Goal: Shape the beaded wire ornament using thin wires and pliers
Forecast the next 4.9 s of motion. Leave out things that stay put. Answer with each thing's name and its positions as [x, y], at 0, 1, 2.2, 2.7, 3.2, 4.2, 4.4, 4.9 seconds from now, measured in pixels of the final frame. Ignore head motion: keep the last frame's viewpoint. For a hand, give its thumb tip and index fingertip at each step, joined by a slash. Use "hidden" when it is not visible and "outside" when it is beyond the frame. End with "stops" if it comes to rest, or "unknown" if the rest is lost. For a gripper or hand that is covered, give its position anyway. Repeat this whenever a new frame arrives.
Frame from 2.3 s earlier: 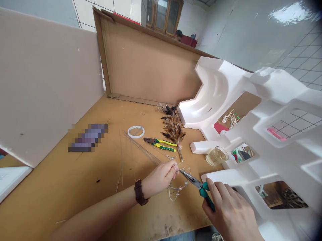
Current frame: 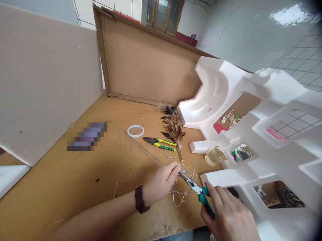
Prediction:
teal-handled needle-nose pliers: [199, 191] [216, 192] [202, 185] [201, 187] [204, 171] [182, 175] [194, 176] [194, 176]
beaded wire ornament: [183, 185] [182, 179] [174, 194] [170, 198] [165, 176] [167, 174] [164, 171] [168, 164]
left hand: [180, 167]/[177, 179] [178, 159]/[175, 167] [181, 170]/[175, 181] [180, 173]/[174, 185] [173, 157]/[169, 168] [164, 157]/[164, 165] [163, 156]/[165, 163] [161, 163]/[169, 156]
right hand: [208, 201]/[205, 184] [217, 208]/[214, 189] [215, 194]/[203, 178] [212, 194]/[202, 181] [213, 181]/[206, 163] [182, 176]/[182, 165] [173, 168]/[169, 160] [173, 163]/[173, 154]

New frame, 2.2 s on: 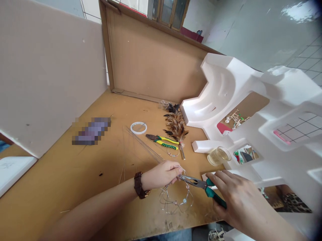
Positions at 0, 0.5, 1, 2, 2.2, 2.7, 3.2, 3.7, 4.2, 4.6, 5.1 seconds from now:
teal-handled needle-nose pliers: [205, 185] [203, 188] [207, 171] [184, 174] [196, 175] stops
beaded wire ornament: [176, 193] [172, 197] [168, 174] [169, 172] [167, 169] [170, 162] [170, 161] [172, 160] [172, 162] [170, 163] [170, 163]
left hand: [184, 169]/[178, 180] [183, 172]/[177, 183] [176, 156]/[172, 167] [167, 155]/[166, 163] [165, 154]/[167, 161] [163, 161]/[172, 155] [162, 157]/[161, 159] [163, 166]/[170, 162] [166, 168]/[169, 153] [167, 172]/[169, 152] [168, 171]/[167, 165]
right hand: [218, 195]/[206, 178] [215, 195]/[205, 181] [217, 181]/[210, 163] [184, 174]/[184, 164] [175, 167]/[172, 159] [175, 162]/[175, 153] [178, 160]/[177, 155] [178, 159]/[179, 155] [179, 160]/[181, 154] [176, 162]/[178, 153] [175, 165]/[177, 152]

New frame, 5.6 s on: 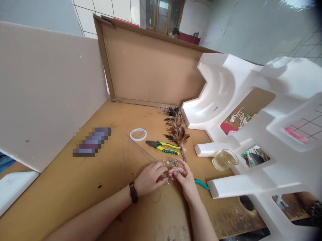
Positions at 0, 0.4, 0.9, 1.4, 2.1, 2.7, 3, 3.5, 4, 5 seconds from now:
beaded wire ornament: [170, 171] [169, 172] [172, 177] [167, 178] [154, 189] [151, 192] stops
left hand: [166, 178]/[167, 174] [166, 178]/[167, 175] [170, 189]/[171, 169] [164, 168]/[165, 171] [152, 174]/[148, 180] [146, 175]/[143, 180] [129, 157]/[130, 162] [123, 147]/[127, 150] [130, 144]/[132, 147] [111, 141]/[112, 144]
right hand: [175, 171]/[177, 159] [172, 172]/[176, 159] [173, 170]/[176, 164] [171, 174]/[173, 163] [162, 181]/[159, 171] [180, 166]/[177, 167] [183, 168]/[183, 173] [175, 177]/[176, 171] [167, 163]/[167, 162] [179, 167]/[178, 167]

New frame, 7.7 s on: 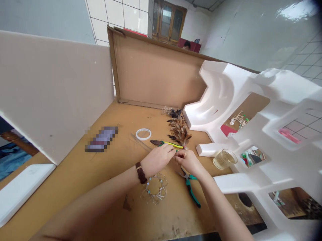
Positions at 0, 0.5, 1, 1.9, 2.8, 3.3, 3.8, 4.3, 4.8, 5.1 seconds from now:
teal-handled needle-nose pliers: [188, 179] [188, 179] [188, 179] [188, 179] [192, 175] [198, 168] [198, 168] [199, 173] [205, 174] [201, 172]
short thin wire piece: [176, 153] [174, 158] [176, 160] [179, 159] [175, 157] [176, 160] [176, 161] [177, 164] [180, 164] [176, 163]
left hand: [172, 156]/[174, 157] [173, 158]/[172, 160] [176, 156]/[173, 157] [181, 156]/[179, 157] [176, 153]/[172, 155] [177, 155]/[173, 158] [178, 156]/[173, 159] [179, 160]/[176, 163] [178, 160]/[172, 163] [177, 157]/[169, 162]
right hand: [175, 158]/[174, 163] [175, 160]/[176, 163] [178, 161]/[179, 164] [179, 161]/[179, 163] [199, 183]/[197, 175] [206, 169]/[203, 161] [207, 169]/[203, 161] [213, 182]/[207, 179] [223, 185]/[214, 181] [211, 173]/[203, 162]

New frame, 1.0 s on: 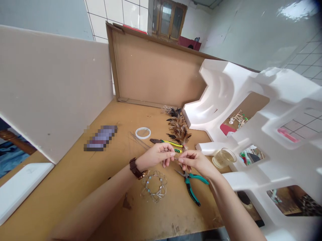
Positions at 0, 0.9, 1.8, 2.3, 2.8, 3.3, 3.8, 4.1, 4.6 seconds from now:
teal-handled needle-nose pliers: [188, 177] [188, 177] [193, 173] [199, 166] [199, 166] [200, 171] [206, 172] [202, 170] [194, 169]
left hand: [176, 154]/[173, 155] [181, 155]/[179, 156] [177, 151]/[173, 153] [177, 153]/[173, 156] [178, 155]/[173, 157] [179, 158]/[176, 161] [179, 158]/[172, 161] [177, 155]/[169, 160] [178, 156]/[169, 161]
right hand: [179, 160]/[179, 162] [179, 159]/[179, 161] [198, 181]/[197, 173] [206, 167]/[203, 159] [207, 167]/[203, 159] [213, 180]/[207, 177] [222, 182]/[214, 179] [211, 171]/[204, 160] [207, 171]/[197, 160]

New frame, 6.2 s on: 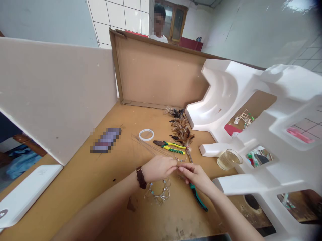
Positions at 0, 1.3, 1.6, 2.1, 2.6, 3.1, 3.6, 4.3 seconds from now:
beaded wire ornament: [158, 190] [163, 192] [164, 194] [163, 193] [163, 194] [165, 192] [167, 189] [172, 187]
short thin wire piece: [178, 167] [169, 175] [170, 178] hidden hidden hidden hidden hidden
left hand: [177, 168]/[173, 170] [163, 182]/[163, 178] [165, 183]/[164, 180] [163, 182]/[163, 181] [163, 182]/[163, 182] [168, 178]/[173, 173] [166, 176]/[169, 177] [166, 179]/[172, 171]
right hand: [180, 167]/[177, 170] [172, 177]/[170, 179] [173, 180]/[171, 182] [173, 183]/[170, 186] [171, 187]/[170, 192] [172, 179]/[171, 178] [175, 173]/[175, 169] [177, 179]/[176, 176]

